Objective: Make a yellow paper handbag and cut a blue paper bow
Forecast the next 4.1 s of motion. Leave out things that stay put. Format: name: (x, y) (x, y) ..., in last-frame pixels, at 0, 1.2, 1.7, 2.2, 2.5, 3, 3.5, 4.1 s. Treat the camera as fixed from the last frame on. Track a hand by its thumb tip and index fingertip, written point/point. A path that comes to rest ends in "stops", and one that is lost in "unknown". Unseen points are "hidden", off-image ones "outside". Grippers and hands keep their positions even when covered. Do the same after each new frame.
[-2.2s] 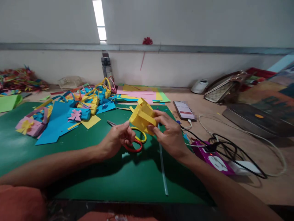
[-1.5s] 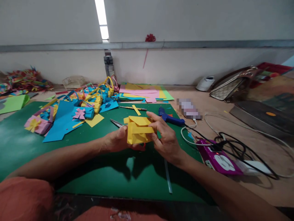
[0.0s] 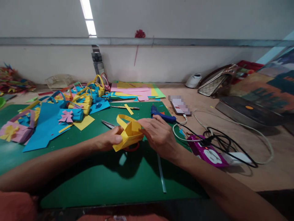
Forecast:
yellow paper handbag: (129, 135) (131, 145) (133, 143) (132, 142) (132, 138) (134, 140) (139, 137) (136, 135)
left hand: (123, 138)/(140, 136) (130, 150)/(148, 134) (128, 147)/(146, 133) (128, 145)/(144, 136) (129, 142)/(142, 132) (135, 135)/(142, 130) (139, 163)/(146, 138) (138, 163)/(140, 140)
right hand: (143, 127)/(136, 122) (137, 140)/(135, 128) (148, 135)/(137, 129) (144, 125)/(149, 131) (145, 125)/(147, 135) (132, 153)/(132, 151) (135, 151)/(129, 152) (128, 151)/(128, 158)

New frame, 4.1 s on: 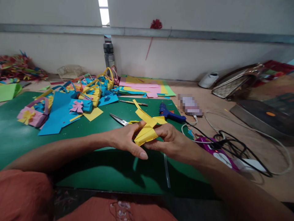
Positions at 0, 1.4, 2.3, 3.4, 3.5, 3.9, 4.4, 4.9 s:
yellow paper handbag: (147, 131) (145, 117) (148, 111) (147, 110) (143, 114) (141, 115) (140, 114) (146, 115)
left hand: (148, 158)/(149, 136) (140, 130)/(155, 109) (142, 114)/(149, 116) (142, 105)/(151, 116) (142, 106)/(153, 118) (142, 109)/(151, 118) (140, 106)/(151, 115) (136, 102)/(144, 108)
right hand: (140, 146)/(139, 153) (144, 120)/(144, 129) (150, 116)/(148, 117) (152, 108)/(149, 101) (146, 113)/(144, 104) (143, 126)/(137, 119) (142, 124)/(138, 107) (152, 116)/(149, 94)

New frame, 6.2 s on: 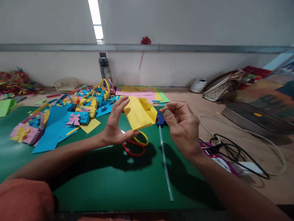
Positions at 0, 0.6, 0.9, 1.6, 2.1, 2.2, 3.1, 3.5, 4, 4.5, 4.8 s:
yellow paper handbag: (140, 113) (143, 114) (144, 112) (142, 122) (140, 127) (139, 127) (140, 130) (140, 131) (139, 132) stops
left hand: (140, 133)/(132, 100) (142, 134)/(146, 120) (136, 123)/(135, 103) (130, 121)/(134, 119) (129, 126)/(130, 129) (129, 126)/(129, 129) (132, 128)/(131, 133) (133, 129)/(132, 133) (132, 129)/(131, 132) (131, 129)/(130, 119) (135, 126)/(135, 126)
right hand: (162, 109)/(165, 106) (150, 122)/(149, 112) (153, 119)/(152, 112) (149, 124)/(147, 117) (149, 130)/(144, 124) (148, 132)/(144, 125) (145, 130)/(143, 126) (149, 127)/(146, 126) (146, 129)/(147, 130) (144, 132)/(145, 132) (144, 134)/(144, 132)

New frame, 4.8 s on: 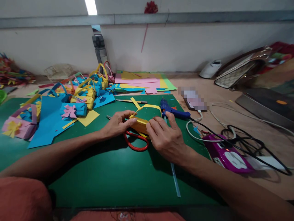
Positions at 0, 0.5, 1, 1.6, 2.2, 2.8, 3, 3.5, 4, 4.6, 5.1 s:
yellow paper handbag: (141, 125) (146, 127) (144, 127) (143, 131) (145, 129) (149, 133) (148, 132) (148, 132) (147, 131) (148, 130) (149, 130)
left hand: (138, 118)/(138, 117) (136, 120)/(135, 124) (136, 122)/(136, 125) (146, 133)/(149, 124) (153, 149)/(153, 118) (156, 152)/(158, 118) (156, 147)/(156, 120) (155, 142)/(155, 117) (151, 139)/(158, 112) (149, 137)/(160, 105) (147, 137)/(159, 111)
right hand: (149, 127)/(148, 124) (162, 124)/(158, 125) (154, 125)/(153, 126) (157, 127)/(150, 125) (158, 133)/(155, 129) (159, 136)/(156, 140) (161, 135)/(156, 139) (161, 135)/(156, 139) (160, 138)/(157, 139) (160, 139)/(159, 141) (167, 140)/(158, 138)

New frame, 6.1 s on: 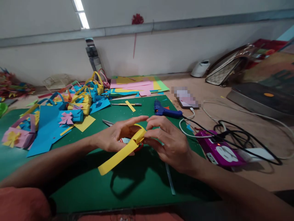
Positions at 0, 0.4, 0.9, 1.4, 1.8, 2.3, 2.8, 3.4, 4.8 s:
yellow paper handbag: (137, 137) (138, 137) (137, 138) (136, 139) (135, 139) (135, 139) (134, 137) (128, 131) (129, 138)
left hand: (136, 154)/(151, 116) (137, 147)/(145, 127) (136, 146)/(144, 127) (138, 147)/(144, 129) (136, 147)/(144, 130) (136, 152)/(147, 136) (138, 150)/(147, 138) (129, 112)/(139, 111) (136, 116)/(141, 116)
right hand: (145, 137)/(145, 140) (149, 137)/(146, 144) (148, 138)/(145, 144) (148, 141)/(139, 139) (147, 141)/(137, 141) (146, 137)/(140, 139) (146, 136)/(140, 136) (148, 129)/(148, 122) (132, 168)/(131, 144)

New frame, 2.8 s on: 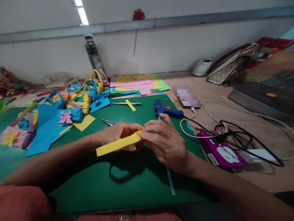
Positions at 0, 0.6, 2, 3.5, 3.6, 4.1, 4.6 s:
yellow paper handbag: (135, 138) (129, 132) (129, 139) (141, 120) stops
left hand: (139, 151)/(148, 139) (130, 112)/(140, 111) (136, 116)/(142, 116) (126, 122)/(123, 122) (126, 122)/(124, 123) stops
right hand: (147, 136)/(141, 137) (149, 130)/(149, 123) (133, 169)/(131, 145) (153, 109)/(154, 112) (153, 110)/(153, 112) (152, 112)/(153, 113) (150, 115)/(152, 115)

